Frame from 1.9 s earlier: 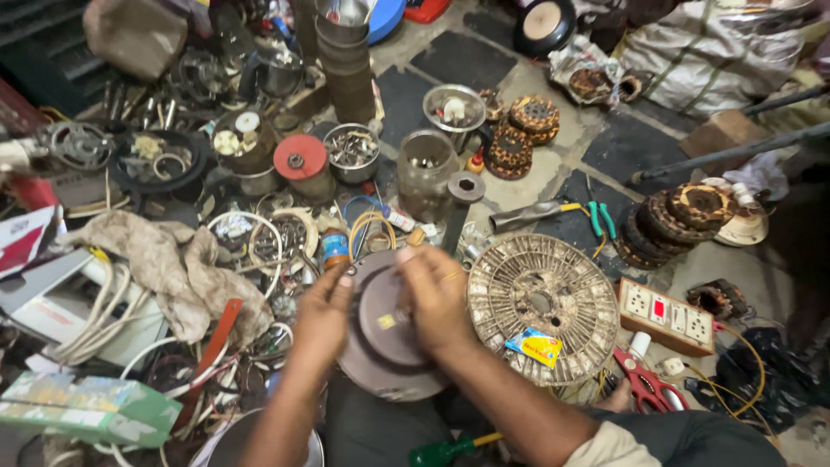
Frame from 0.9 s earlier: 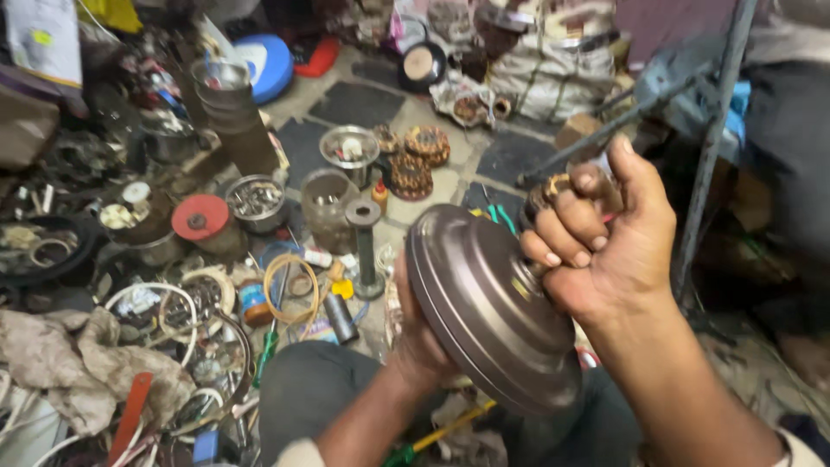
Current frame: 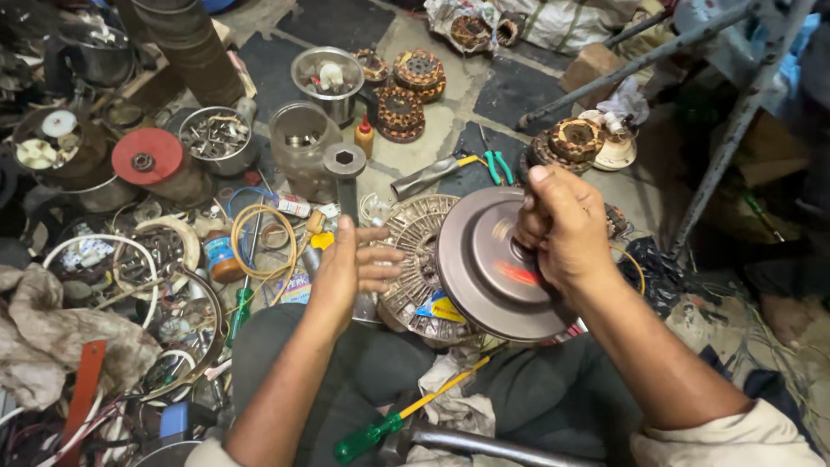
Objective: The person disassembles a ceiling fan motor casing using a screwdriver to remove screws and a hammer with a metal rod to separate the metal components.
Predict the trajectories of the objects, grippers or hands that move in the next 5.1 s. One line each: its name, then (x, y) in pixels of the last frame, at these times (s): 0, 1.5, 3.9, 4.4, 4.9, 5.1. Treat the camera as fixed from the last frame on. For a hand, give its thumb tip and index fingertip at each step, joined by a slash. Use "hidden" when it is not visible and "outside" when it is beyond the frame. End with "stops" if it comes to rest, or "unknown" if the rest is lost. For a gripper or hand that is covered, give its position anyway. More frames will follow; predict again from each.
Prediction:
brown ceiling fan motor: (506, 265) (454, 239) (491, 245) (491, 245) (474, 248) (472, 246)
green-handled screwdriver with yellow shaft: (412, 409) (412, 409) hidden (806, 257) (737, 184) (688, 165)
left hand: (341, 222)/(386, 236) (414, 221)/(407, 199) (605, 379)/(622, 366) (434, 164)/(427, 114) (484, 245)/(433, 192) (485, 249)/(442, 192)
right hand: (539, 174)/(538, 203) (462, 224)/(479, 225) unknown

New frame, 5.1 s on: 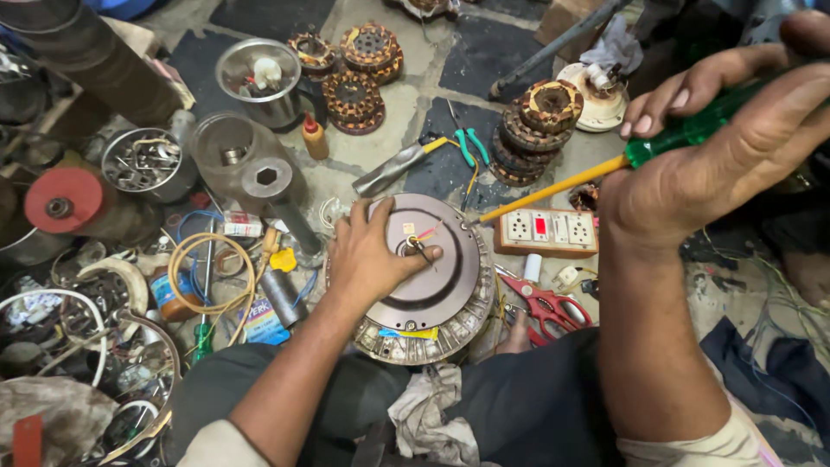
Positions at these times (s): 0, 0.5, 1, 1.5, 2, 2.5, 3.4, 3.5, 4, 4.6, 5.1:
green-handled screwdriver with yellow shaft: (616, 163) (586, 142) (579, 142) (559, 138) (576, 129) (567, 115) (557, 131) (559, 131) (540, 144) (532, 138) (532, 131)
left hand: (439, 259)/(388, 199) (438, 256)/(386, 197) (438, 255)/(385, 199) (437, 257)/(386, 200) (437, 253)/(385, 198) (438, 255)/(386, 200) (435, 255)/(388, 203) (434, 255)/(387, 204) (438, 257)/(388, 203) (430, 252)/(418, 235) (423, 251)/(422, 228)
right hand: (794, 113)/(768, 57) (673, 30)/(677, 49) (663, 24)/(675, 34) (632, 25)/(648, 9) (727, 24)/(674, 25) outside (700, 24)/(672, 1) (698, 32)/(675, 4) (657, 42)/outside (654, 19)/outside (672, 21)/outside

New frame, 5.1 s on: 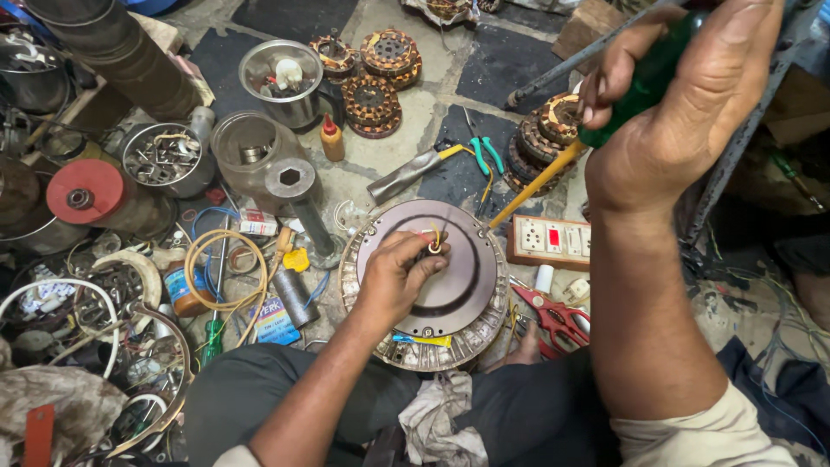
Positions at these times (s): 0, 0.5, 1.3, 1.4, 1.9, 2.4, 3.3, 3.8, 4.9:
green-handled screwdriver with yellow shaft: (575, 150) (565, 149) (566, 148) (571, 148) (616, 172) (703, 221) (649, 257) (637, 299) (635, 243)
left hand: (442, 262)/(441, 239) (455, 260)/(429, 246) (457, 261)/(437, 245) (459, 262)/(436, 246) (457, 266)/(437, 247) (458, 286)/(447, 200) (455, 257)/(444, 237) (457, 267)/(408, 200) (462, 258)/(402, 198)
right hand: (738, 46)/(674, 6) (731, 18)/(644, 63) (703, 33)/(641, 59) (720, 26)/(659, 39) outside/(742, 43) outside/(792, 129) outside/(799, 152) outside/(777, 210) (797, 209)/(753, 154)

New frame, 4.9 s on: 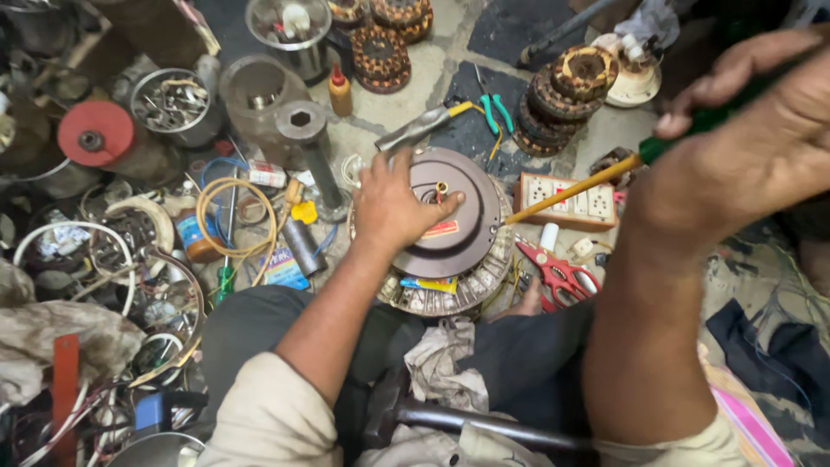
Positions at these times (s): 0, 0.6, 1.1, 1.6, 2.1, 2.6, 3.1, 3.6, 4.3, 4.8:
green-handled screwdriver with yellow shaft: (625, 165) (684, 187) (690, 181) (682, 182) (640, 172) (638, 164) (634, 170) (626, 141) (627, 135) (633, 261)
left hand: (463, 201)/(406, 143) (449, 197)/(449, 174) (461, 189)/(427, 176) (451, 205)/(380, 151) (446, 204)/(392, 147) (448, 203)/(392, 150) (448, 201)/(392, 148) (446, 198)/(397, 150) (449, 201)/(397, 148) (447, 183)/(433, 168)
right hand: (774, 119)/(741, 73) outside/(783, 91) outside/(778, 86) outside/(805, 76) outside outside/(818, 29) (823, 84)/(745, 69) (826, 61)/(760, 41) (824, 35)/outside (617, 263)/(591, 249)

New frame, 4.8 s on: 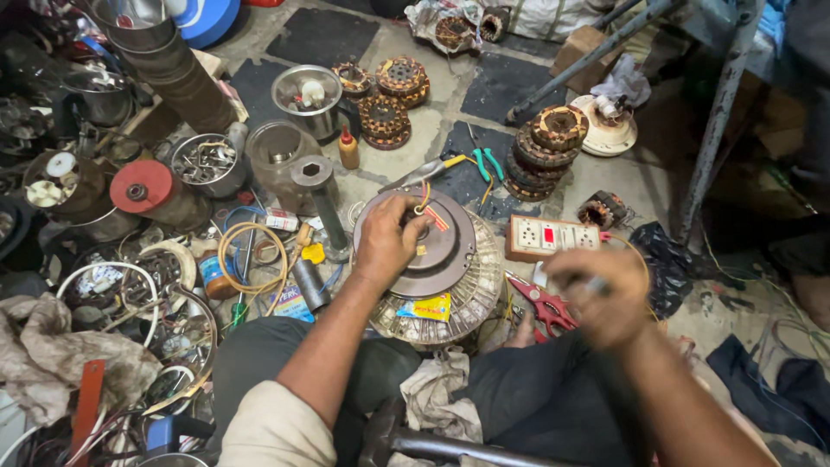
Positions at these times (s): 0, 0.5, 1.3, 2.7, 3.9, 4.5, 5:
brown ceiling fan motor: (416, 241) (415, 238) (396, 239) (412, 314) (430, 271) stops
green-handled screwdriver with yellow shaft: (584, 279) (487, 361) (436, 371) hidden (465, 364) (454, 360) (432, 388)
metal-handled hammer: (447, 448) (447, 448) (447, 448) (447, 448) outside outside (706, 458)
left hand: (429, 219)/(417, 206) (425, 218)/(422, 206) (360, 216)/(355, 208) (406, 322)/(424, 323) (436, 413)/(418, 394) (410, 358)/(406, 357) (385, 433)/(386, 425)
right hand: (567, 280)/(548, 269) (422, 444)/(430, 418) (405, 180)/(394, 179) (467, 240)/(445, 256) (478, 455)/(462, 419) outside/(491, 453) outside

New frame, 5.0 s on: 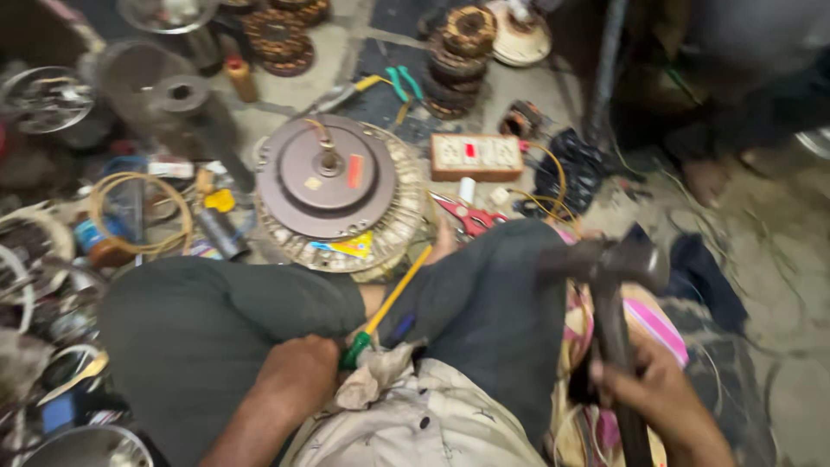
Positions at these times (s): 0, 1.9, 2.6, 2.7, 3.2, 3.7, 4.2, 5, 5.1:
brown ceiling fan motor: (326, 175) (324, 182) (315, 160) (306, 158) (306, 162) (312, 161) (313, 163) (330, 167) (331, 170)
green-handled screwdriver with yellow shaft: (379, 318) (388, 291) stops
left hand: (332, 364)/(333, 358) (278, 182)/(257, 169) (281, 174)/(260, 156) (278, 171)/(258, 154) (278, 176)/(256, 154) (276, 174)/(255, 154) (286, 163)/(264, 141) (318, 131)/(308, 134) (324, 128)/(317, 133)
right hand: (596, 372)/(597, 346) (566, 195)/(582, 186) (330, 130)/(335, 123) (320, 131)/(320, 120) (303, 144)/(294, 131) (318, 135)/(323, 131) (344, 143)/(344, 128) (345, 160)/(351, 147) (345, 159)/(351, 145)

